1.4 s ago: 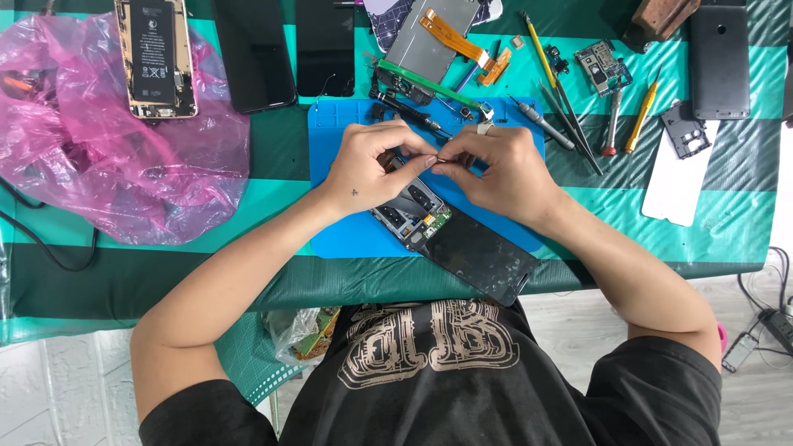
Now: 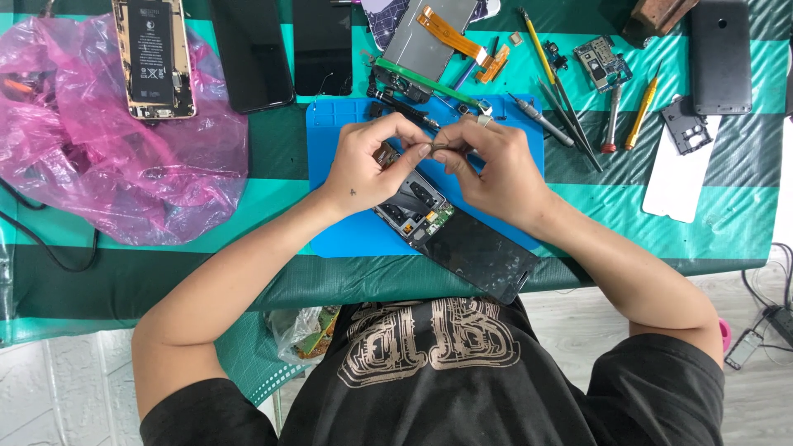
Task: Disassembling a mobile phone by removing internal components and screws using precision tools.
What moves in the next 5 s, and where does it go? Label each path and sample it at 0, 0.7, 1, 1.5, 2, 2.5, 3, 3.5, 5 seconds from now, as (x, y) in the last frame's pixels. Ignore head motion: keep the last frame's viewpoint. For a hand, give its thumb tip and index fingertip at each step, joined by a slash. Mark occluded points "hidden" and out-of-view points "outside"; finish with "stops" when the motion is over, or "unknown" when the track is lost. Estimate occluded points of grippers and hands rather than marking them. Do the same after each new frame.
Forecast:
metal tweezers: (571, 126) (571, 126) (571, 126) (571, 126) (571, 126) (566, 121) (571, 88) (481, 117) (540, 107)
small flat metal bracket: (440, 147) (429, 131) (436, 167) stops
tiny phone component: hidden hidden hidden (443, 144) (442, 154) (427, 134) stops
left hand: (425, 147)/(427, 152) (413, 129)/(419, 130) (426, 156)/(422, 158) (437, 162)/(439, 150) (440, 158)/(441, 153) (420, 137)/(424, 131) stops
right hand: (436, 151)/(433, 150) (439, 154)/(442, 150) (481, 108)/(479, 103) (452, 141)/(444, 113) (445, 157)/(435, 115) (558, 121)/(571, 96) (565, 93)/(552, 70) (485, 115)/(478, 107) (514, 128)/(511, 113)

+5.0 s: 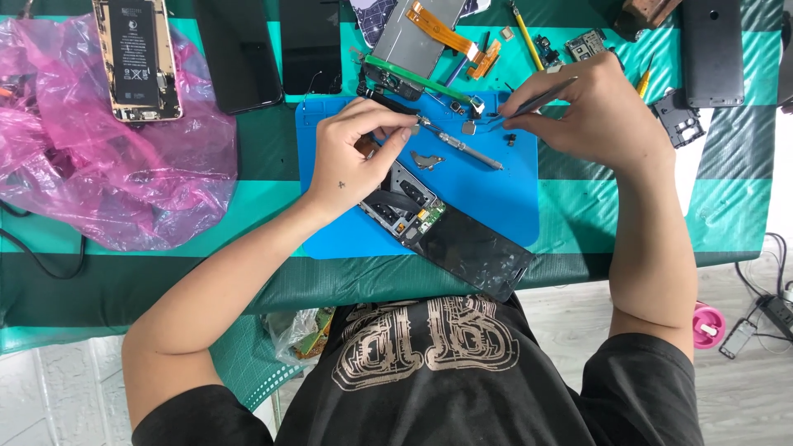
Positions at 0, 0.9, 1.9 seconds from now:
metal tweezers: (533, 103) (494, 124) (461, 162)
left hand: (410, 132)/(417, 122) (408, 130)/(407, 106) (408, 130)/(407, 111)
right hand: (507, 124)/(504, 109) (457, 137)/(471, 100) (424, 152)/(433, 153)

